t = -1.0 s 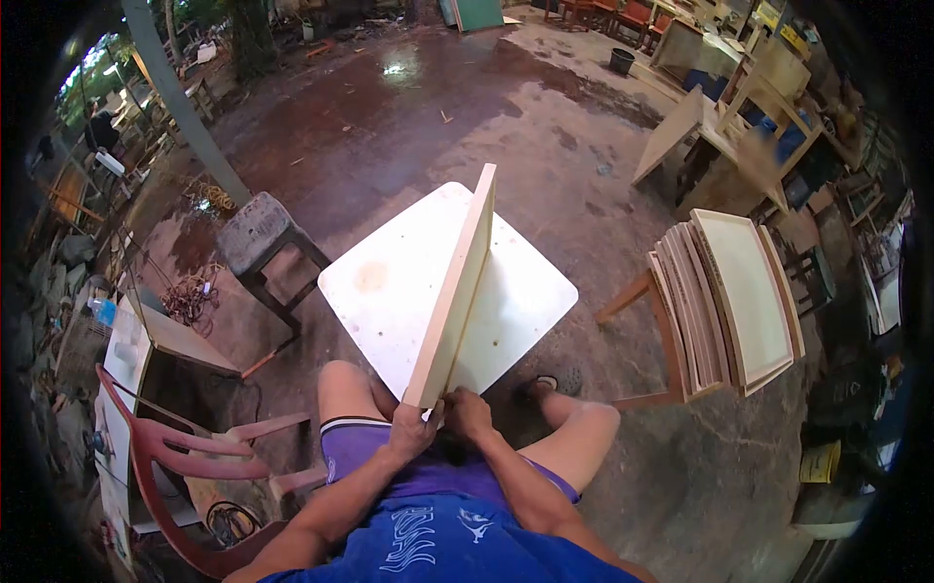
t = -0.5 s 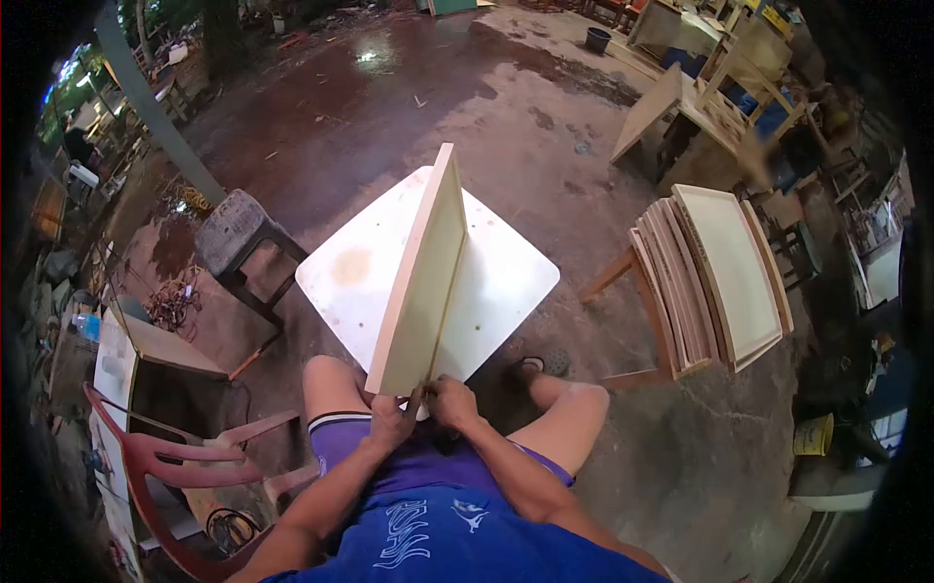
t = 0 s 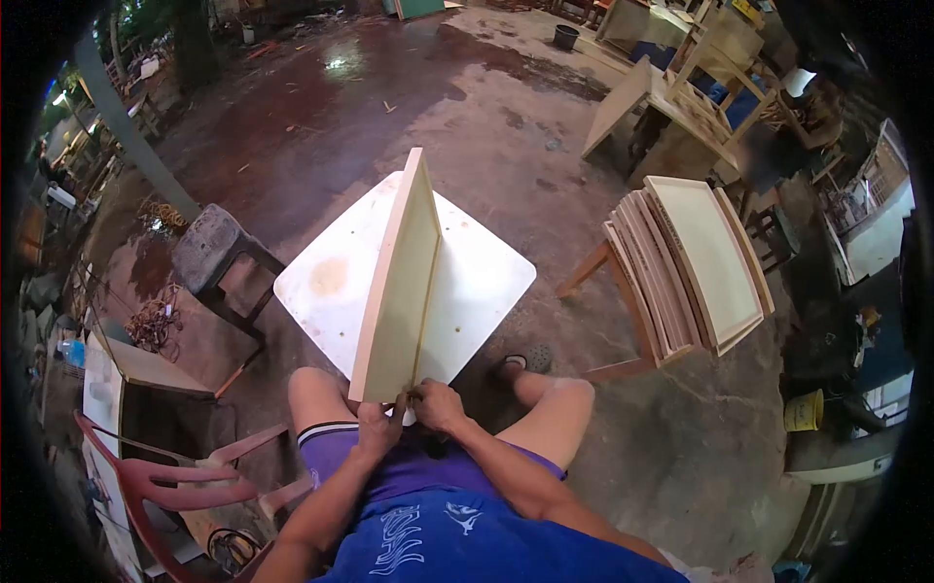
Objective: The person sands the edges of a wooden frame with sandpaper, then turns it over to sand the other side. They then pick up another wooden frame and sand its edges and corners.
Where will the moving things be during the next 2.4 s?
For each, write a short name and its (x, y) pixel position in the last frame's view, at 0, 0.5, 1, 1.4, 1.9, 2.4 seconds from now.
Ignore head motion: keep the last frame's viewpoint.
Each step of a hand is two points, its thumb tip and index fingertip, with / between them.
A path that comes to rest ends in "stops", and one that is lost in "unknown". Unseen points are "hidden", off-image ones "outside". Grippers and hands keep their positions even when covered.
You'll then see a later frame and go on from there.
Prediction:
wooden frame with pale panel: (400, 280) (391, 280) (386, 279) (384, 280) (370, 278) (408, 269)
left hand: (405, 395)/(401, 385) (395, 396)/(386, 382) (393, 397)/(384, 382) (388, 395)/(378, 381) (376, 387)/(363, 372) (381, 290)/(380, 276)
right hand: (413, 398)/(414, 395) (410, 400)/(409, 397) (407, 400)/(407, 397) (406, 403)/(407, 400) (410, 409)/(402, 396) (409, 425)/(395, 400)

